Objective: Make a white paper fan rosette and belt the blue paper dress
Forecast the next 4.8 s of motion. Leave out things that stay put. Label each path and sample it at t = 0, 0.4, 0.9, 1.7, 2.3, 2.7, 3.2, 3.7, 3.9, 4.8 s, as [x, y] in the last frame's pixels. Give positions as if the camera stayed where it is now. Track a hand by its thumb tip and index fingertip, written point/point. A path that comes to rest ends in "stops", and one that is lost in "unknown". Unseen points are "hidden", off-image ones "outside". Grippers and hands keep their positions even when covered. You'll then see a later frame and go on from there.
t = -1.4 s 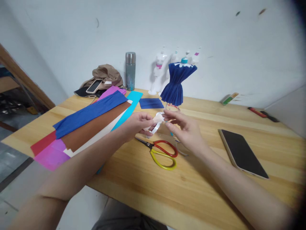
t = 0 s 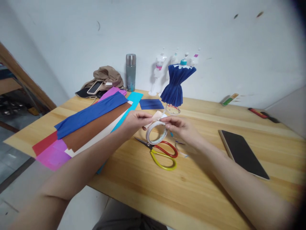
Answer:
white pleated paper fan: [157, 116] [154, 115] [154, 118] [154, 120] [154, 114] [157, 115] [150, 110] [144, 103] [146, 104] [155, 110]
white tape roll: [156, 133] [156, 133] [156, 133] [157, 134] [156, 134] [154, 129] [147, 129] [144, 123] [141, 123] [145, 127]
scissors with red and yellow handles: [159, 152] [159, 152] [159, 152] [159, 152] [159, 152] [159, 152] [159, 152] [150, 147] [163, 155] [184, 128]
left hand: [155, 119]/[154, 120] [152, 119]/[154, 117] [154, 122]/[152, 107] [156, 120]/[160, 118] [153, 120]/[150, 108] [148, 114]/[151, 105] [141, 110]/[144, 101] [136, 104]/[136, 92] [139, 106]/[138, 91] [147, 111]/[146, 94]
right hand: [163, 124]/[161, 122] [162, 124]/[162, 122] [162, 125]/[161, 123] [162, 125]/[161, 123] [162, 125]/[161, 120] [163, 124]/[162, 120] [163, 124]/[163, 124] [159, 149]/[148, 143] [176, 155]/[157, 147] [177, 131]/[172, 123]

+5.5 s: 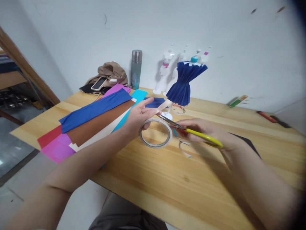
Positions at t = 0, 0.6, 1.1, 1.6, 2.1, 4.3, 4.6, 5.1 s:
white pleated paper fan: [163, 107] [167, 111] [171, 112] [171, 111] [170, 110] [161, 110] [164, 112] [157, 110]
white tape roll: [156, 133] [159, 140] [159, 141] [159, 140] [159, 138] [151, 125] [157, 129] [193, 119]
scissors with red and yellow handles: [188, 131] [190, 133] [191, 134] [190, 133] [190, 133] [153, 162] stops
left hand: [157, 109]/[154, 98] [160, 115]/[159, 102] [163, 117]/[161, 100] [163, 116]/[159, 97] [162, 115]/[156, 97] [154, 111]/[152, 96] [157, 112]/[153, 94] [153, 112]/[151, 100]
right hand: [182, 135]/[177, 133] [192, 135]/[177, 141] [197, 134]/[174, 141] [193, 131]/[175, 139] [190, 132]/[174, 137] [159, 148]/[158, 152] [162, 134]/[162, 131] [193, 125]/[198, 129]

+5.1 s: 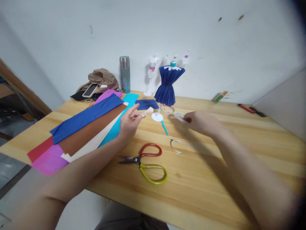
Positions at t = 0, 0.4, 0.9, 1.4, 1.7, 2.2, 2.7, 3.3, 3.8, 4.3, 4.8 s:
white pleated paper fan: [147, 112] [155, 120] [154, 122] [155, 123] [157, 124] [161, 116] [158, 109] [159, 101] [161, 106] [162, 108] [164, 112]
white tape roll: [181, 118] [177, 124] [175, 120] [178, 120] hidden hidden hidden hidden hidden [183, 114] [183, 114]
left hand: [142, 115]/[140, 104] [146, 120]/[149, 109] [146, 122]/[150, 111] [147, 123]/[150, 113] [149, 124]/[153, 115] [159, 123]/[159, 119] [161, 107]/[160, 109] [163, 99]/[161, 94] [163, 102]/[163, 99] [164, 107]/[164, 103] [163, 114]/[168, 99]
right hand: [182, 124]/[187, 126] [180, 132]/[181, 132] [176, 132]/[179, 131] [183, 130]/[178, 126] [171, 114]/[163, 116] [161, 121]/[159, 115] [159, 115]/[159, 113] [162, 104]/[166, 107] [165, 106]/[168, 106] [165, 108]/[169, 107] [162, 108]/[165, 109]

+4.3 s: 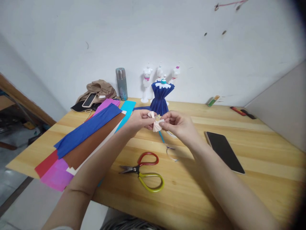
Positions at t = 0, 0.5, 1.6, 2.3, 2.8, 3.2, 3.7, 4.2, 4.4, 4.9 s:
white pleated paper fan: [156, 123] [158, 126] [163, 116] [156, 117] [159, 121] [158, 125] [157, 123] [156, 121] stops
left hand: [158, 121]/[157, 116] [157, 127]/[161, 113] [165, 128]/[162, 123] [154, 118]/[157, 113] [162, 126]/[159, 124] [162, 128]/[158, 126] [162, 126]/[155, 124] [161, 122]/[155, 121] [161, 123]/[155, 122] [160, 121]/[153, 119]
right hand: [158, 124]/[162, 121] [155, 123]/[159, 123] [167, 110]/[170, 115] [165, 118]/[168, 118] [163, 119]/[163, 113] [157, 123]/[160, 120] [159, 122]/[161, 117] [160, 120]/[163, 118] [161, 119]/[162, 119] [160, 120]/[165, 124]

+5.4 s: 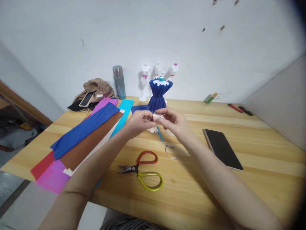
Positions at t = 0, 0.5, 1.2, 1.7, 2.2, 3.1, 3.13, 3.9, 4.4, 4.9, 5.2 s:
white pleated paper fan: [156, 121] [155, 122] [156, 123] [157, 121] [152, 116] [150, 116] [150, 116] [150, 118] [152, 117] stops
left hand: [158, 124]/[155, 122] [159, 124]/[154, 121] [161, 124]/[157, 128] [158, 111]/[159, 120] [154, 112]/[152, 116] [155, 119]/[153, 112] [154, 120]/[153, 112] [151, 123]/[155, 111] [154, 125]/[155, 107] [151, 126]/[156, 103] [153, 128]/[154, 103]
right hand: [156, 119]/[156, 114] [155, 119]/[160, 121] [159, 115]/[156, 116] [161, 112]/[164, 117] [157, 114]/[161, 118] [150, 123]/[155, 125] [150, 123]/[155, 125] [152, 126]/[157, 129] [151, 126]/[158, 130] [154, 125]/[160, 130] [151, 126]/[155, 127]

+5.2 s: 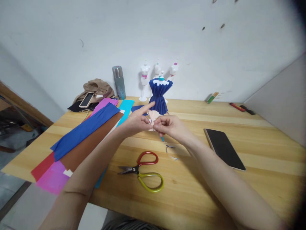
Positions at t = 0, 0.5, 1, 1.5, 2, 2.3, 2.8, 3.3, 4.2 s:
left hand: [153, 128]/[154, 103] [152, 127]/[155, 103] [152, 129]/[159, 107] [157, 125]/[156, 120] [155, 119]/[154, 112] [157, 125]/[157, 114] [156, 125]/[156, 108] [152, 123]/[153, 108] [147, 117]/[150, 109]
right hand: [151, 127]/[155, 128] [152, 129]/[158, 132] [153, 123]/[157, 122] [153, 123]/[158, 124] [151, 125]/[156, 119] [153, 127]/[156, 120] [155, 120]/[160, 120] [154, 118]/[159, 119] [154, 119]/[159, 122]

